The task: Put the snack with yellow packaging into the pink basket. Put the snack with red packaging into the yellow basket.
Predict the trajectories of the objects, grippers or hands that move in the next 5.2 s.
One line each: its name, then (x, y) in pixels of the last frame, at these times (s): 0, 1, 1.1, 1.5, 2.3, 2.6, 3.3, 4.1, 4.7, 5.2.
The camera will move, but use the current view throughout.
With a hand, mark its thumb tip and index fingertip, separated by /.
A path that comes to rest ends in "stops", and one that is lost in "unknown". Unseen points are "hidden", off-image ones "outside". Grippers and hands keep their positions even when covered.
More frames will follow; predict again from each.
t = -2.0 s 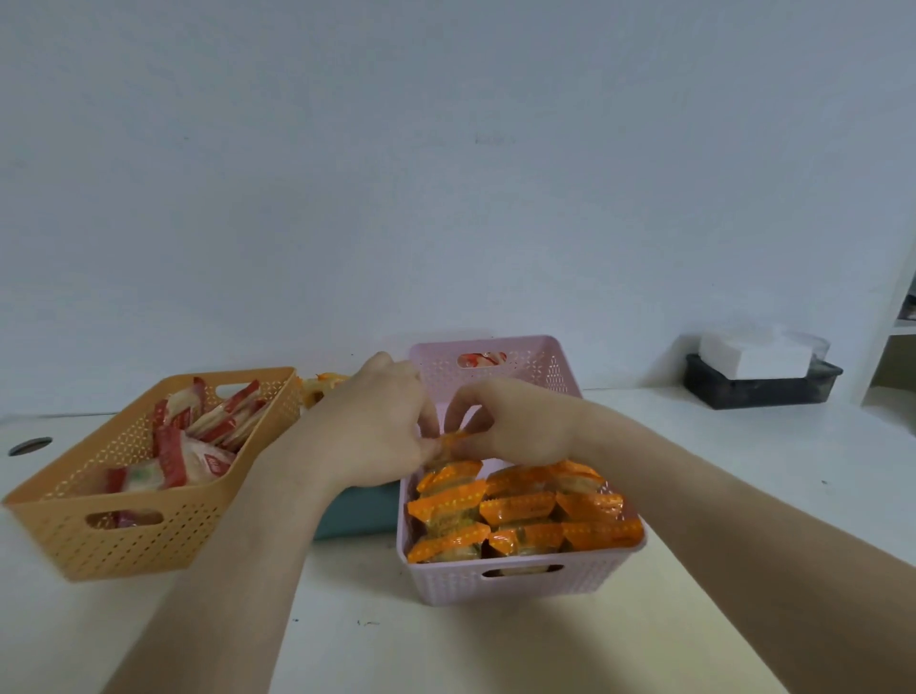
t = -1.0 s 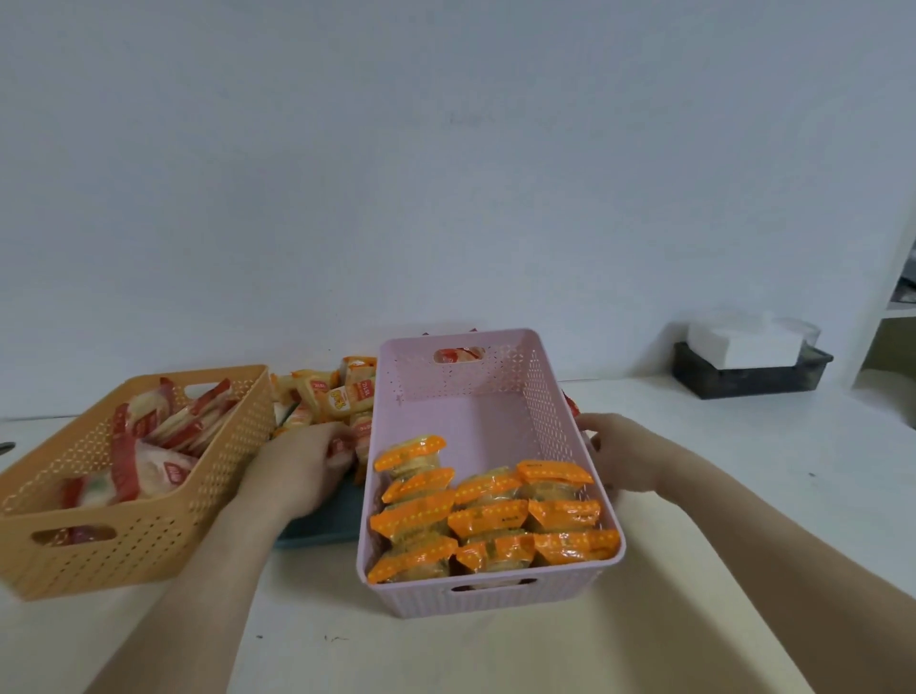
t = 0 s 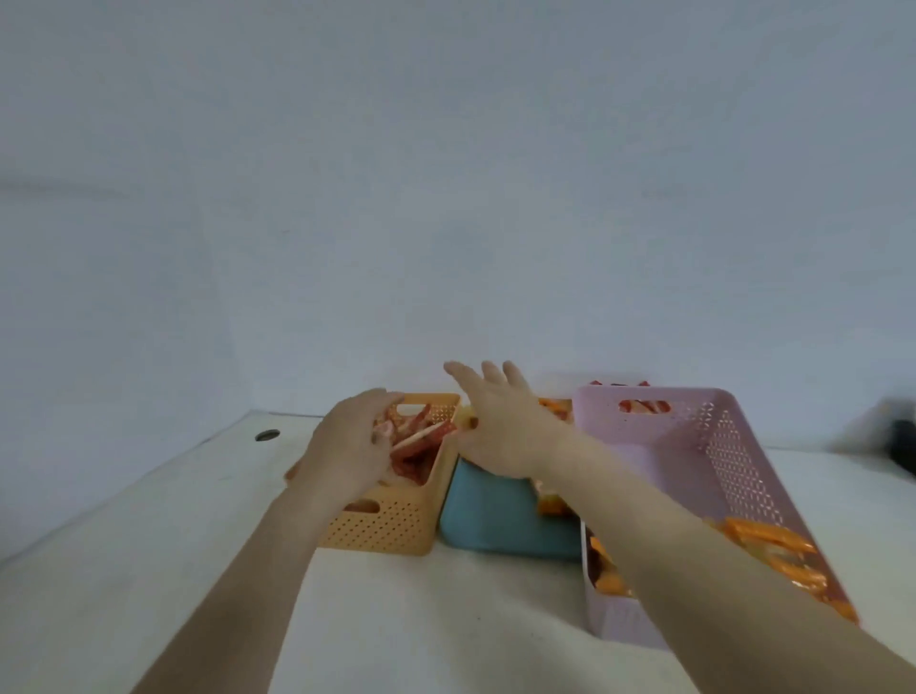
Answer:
pink perforated basket: (694, 518) (805, 510) (875, 501) (915, 428) (891, 425) stops
yellow snack packet: hidden hidden hidden hidden hidden (661, 475) (631, 505) (906, 376) (882, 430) (906, 436)
bunch of yellow snack packets: hidden hidden hidden hidden hidden hidden (616, 438) (746, 431) (887, 331) outside
left hand: (384, 426)/(407, 395) (692, 481)/(709, 480) (756, 469)/(768, 470) (815, 417)/(814, 414) (697, 447)/(709, 447) (657, 540)/(647, 494) (620, 459)/(608, 416) (759, 418)/(750, 366) (913, 325)/(885, 289) outside
right hand: (463, 428)/(451, 357) (876, 448)/(867, 449) outside outside (812, 428)/(778, 418) (693, 505)/(677, 466) (658, 498)/(656, 496) (890, 358)/(866, 382) (874, 403)/(883, 425) outside

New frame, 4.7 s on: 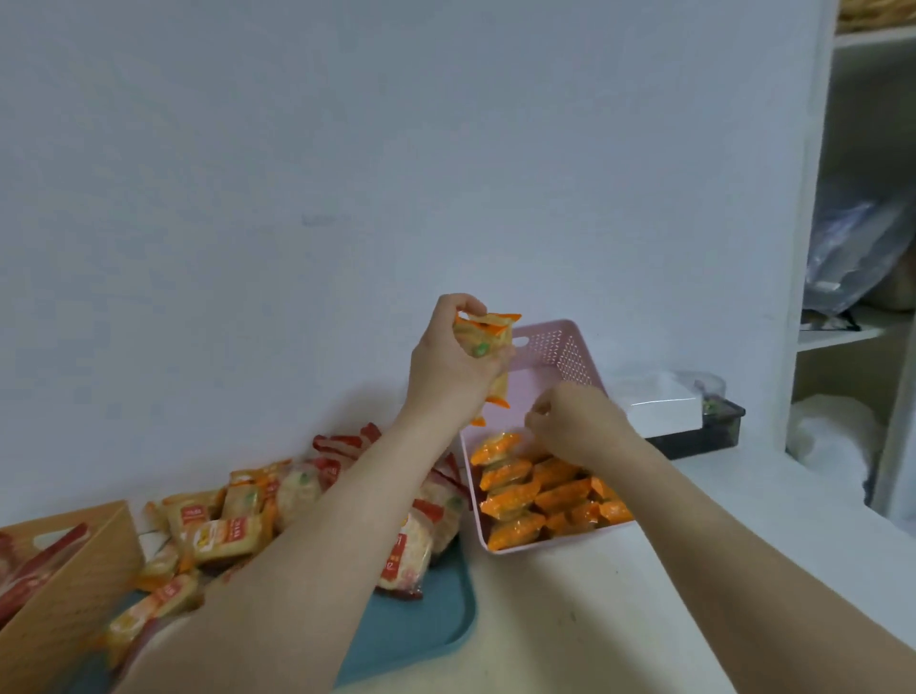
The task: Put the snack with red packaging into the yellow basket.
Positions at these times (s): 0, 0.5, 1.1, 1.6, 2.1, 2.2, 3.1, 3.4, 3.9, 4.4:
pink perforated basket: (544, 441) (544, 441) (544, 441) (544, 441) (542, 439) (548, 448) (610, 577) stops
bunch of yellow snack packets: (488, 355) (570, 362) (504, 390) (499, 433) (492, 432) (492, 432) hidden hidden hidden hidden
bunch of yellow snack packets: hidden hidden hidden hidden (232, 534) (232, 534) (232, 534) (232, 534) (232, 534) (215, 542)
left hand: (517, 342)/(488, 310) (585, 371)/(568, 332) (529, 394)/(503, 382) (524, 409)/(497, 426) (479, 452)/(484, 451) (479, 458)/(487, 453) (398, 553)/(406, 548) (271, 581)/(279, 551) (206, 575)/(200, 541) (197, 500)/(164, 467)
right hand: (532, 413)/(541, 434) (593, 345)/(587, 331) (583, 427)/(548, 422) (546, 419)/(527, 420) (587, 415)/(577, 388) (593, 415)/(585, 398) (427, 479)/(435, 443) (308, 593)/(304, 538) (282, 564)/(310, 532) (272, 521)/(297, 531)

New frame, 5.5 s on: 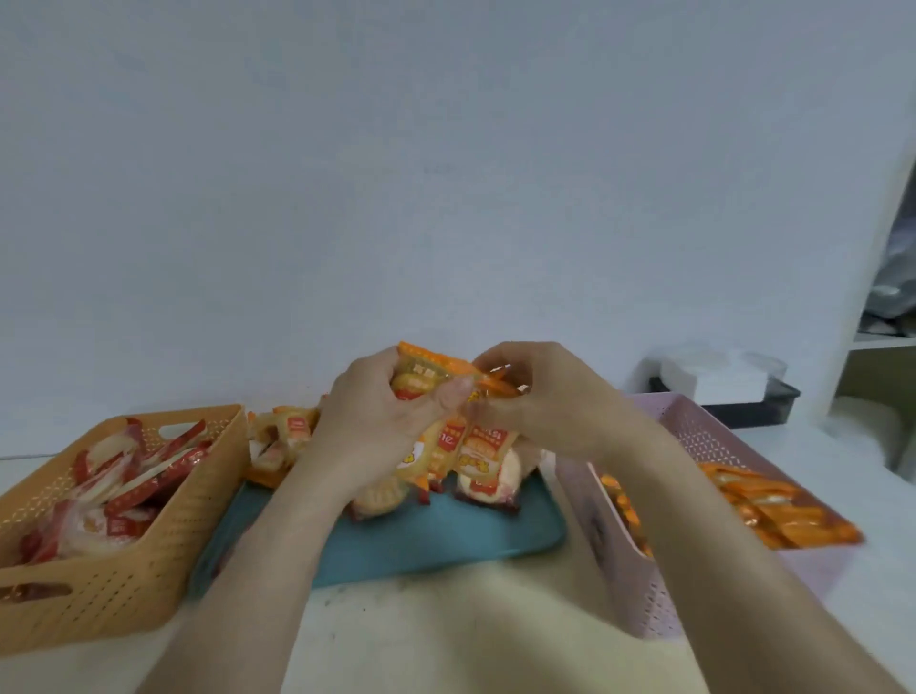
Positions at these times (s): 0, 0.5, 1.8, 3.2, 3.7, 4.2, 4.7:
bunch of yellow snack packets: (447, 408) (671, 383) (687, 466) (562, 531) hidden hidden hidden
bunch of yellow snack packets: hidden (337, 438) (337, 438) (337, 438) (337, 438) (342, 436) (346, 417)
left hand: (473, 376)/(450, 385) (671, 374)/(651, 339) (702, 450)/(679, 474) (540, 521)/(568, 492) (326, 478)/(322, 458) (320, 440)/(320, 431) (325, 480)/(324, 451)
right hand: (460, 407)/(463, 376) (691, 390)/(700, 367) (724, 449)/(695, 440) (597, 497)/(564, 477) (358, 478)/(355, 463) (343, 506)/(346, 481) (302, 426)/(340, 410)

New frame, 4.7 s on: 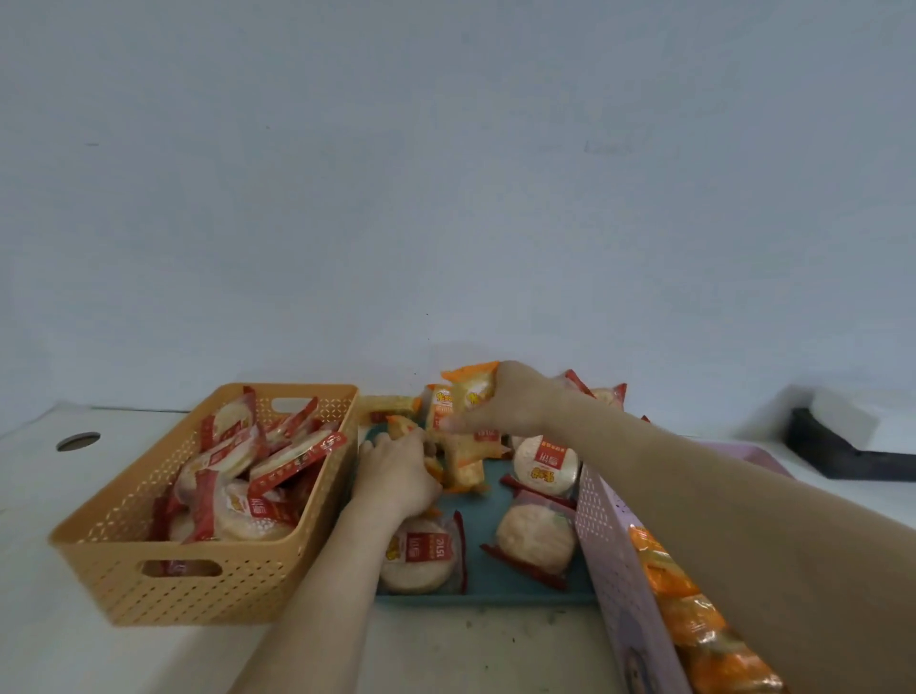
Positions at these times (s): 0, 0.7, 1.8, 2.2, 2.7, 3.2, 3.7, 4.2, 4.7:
bunch of yellow snack packets: (461, 415) (587, 406) (725, 511) (766, 523) (790, 553) (817, 565) (765, 553) (762, 576) hidden
yellow snack packet: hidden (547, 622) (547, 622) (547, 622) (547, 622) (547, 622) (547, 622) (547, 622) (514, 554)
left hand: (437, 481)/(432, 448) (550, 443)/(608, 411) (705, 515)/(730, 476) (760, 553)/(723, 546) (772, 596)/(745, 515) (790, 551)/(736, 523) (681, 519)/(661, 555) (570, 488)/(587, 476) (530, 562)/(553, 501)
right hand: (436, 424)/(474, 410) (590, 390)/(571, 393) (716, 535)/(731, 540) (764, 512)/(765, 512) (816, 574)/(758, 530) (820, 598)/(768, 556) (728, 536)/(699, 522) (683, 478)/(643, 449) (508, 546)/(484, 473)

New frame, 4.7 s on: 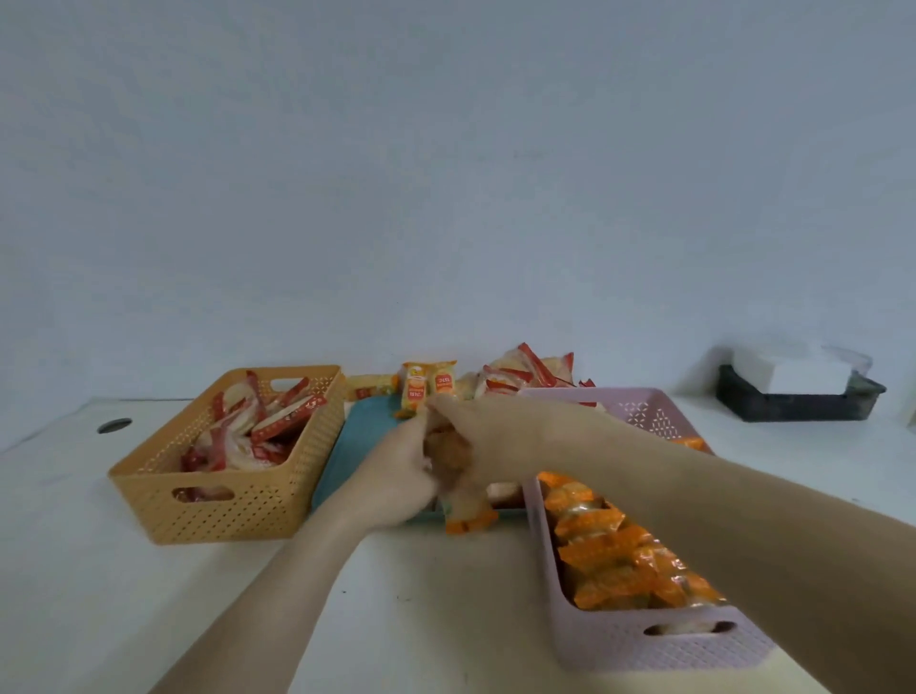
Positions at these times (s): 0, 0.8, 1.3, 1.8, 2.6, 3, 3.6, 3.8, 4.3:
yellow snack packet: (458, 479) (552, 417) (567, 438) (602, 450) hidden hidden hidden hidden hidden
yellow snack packet: hidden (422, 373) (542, 373) (558, 439) (566, 429) stops
bunch of yellow snack packets: (428, 385) (428, 385) (428, 385) (428, 385) (428, 385) (432, 384) (434, 404) (429, 394) (415, 320)
left hand: (461, 476)/(476, 430) (447, 397)/(421, 366) (551, 383)/(557, 332) (585, 409)/(580, 424) (435, 381)/(428, 358) (416, 412)/(395, 365) (436, 420)/(409, 383) (428, 391)/(408, 373) (408, 303)/(395, 307)
right hand: (449, 469)/(434, 420) (550, 415)/(533, 390) (580, 439)/(569, 394) (580, 424)/(569, 407) (458, 358)/(454, 350) (453, 397)/(442, 380) (463, 413)/(451, 395) (448, 397)/(444, 389) (435, 289)/(437, 329)

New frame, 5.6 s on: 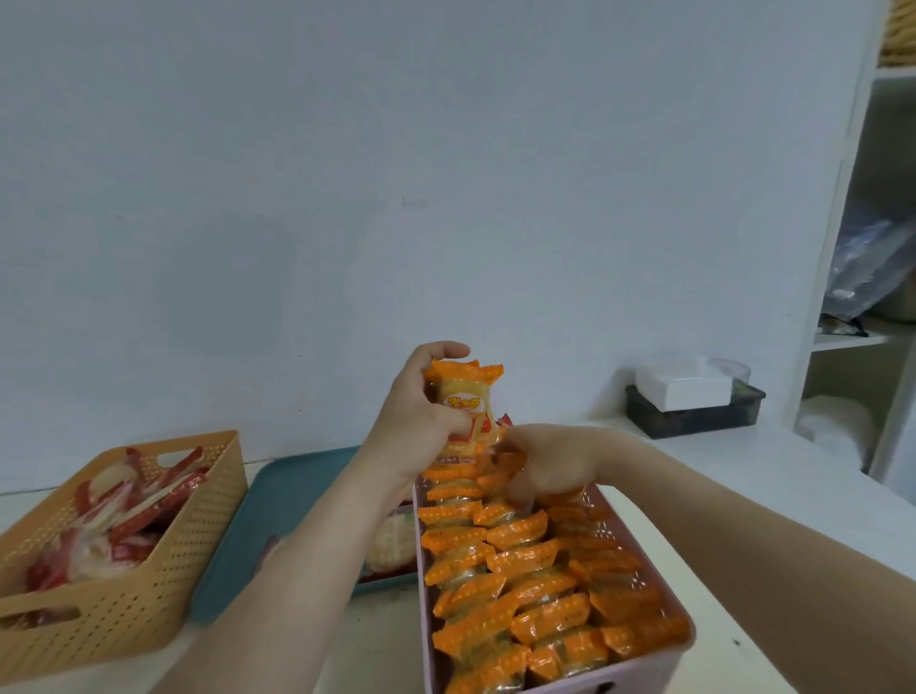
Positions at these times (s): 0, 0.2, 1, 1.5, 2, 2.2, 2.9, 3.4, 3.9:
pink perforated basket: (544, 587) (544, 587) (544, 587) (544, 587) (544, 587) (544, 587) (544, 587) (532, 555) (637, 527)
bunch of yellow snack packets: (464, 401) (487, 396) (538, 430) (532, 467) (510, 468) stops
left hand: (470, 431)/(472, 350) (498, 426)/(483, 335) (522, 466)/(515, 430) (519, 455)/(516, 423) (523, 504)/(506, 445) (519, 521)/(496, 454) (495, 522)/(451, 464) (475, 577)/(474, 522) (602, 529)/(580, 467)
right hand: (498, 500)/(469, 457) (508, 438)/(493, 374) (538, 450)/(526, 387) (516, 428)/(512, 418) (524, 445)/(516, 434) (523, 480)/(532, 431) (505, 534)/(527, 466) (588, 521)/(567, 490) (686, 491)/(676, 500)

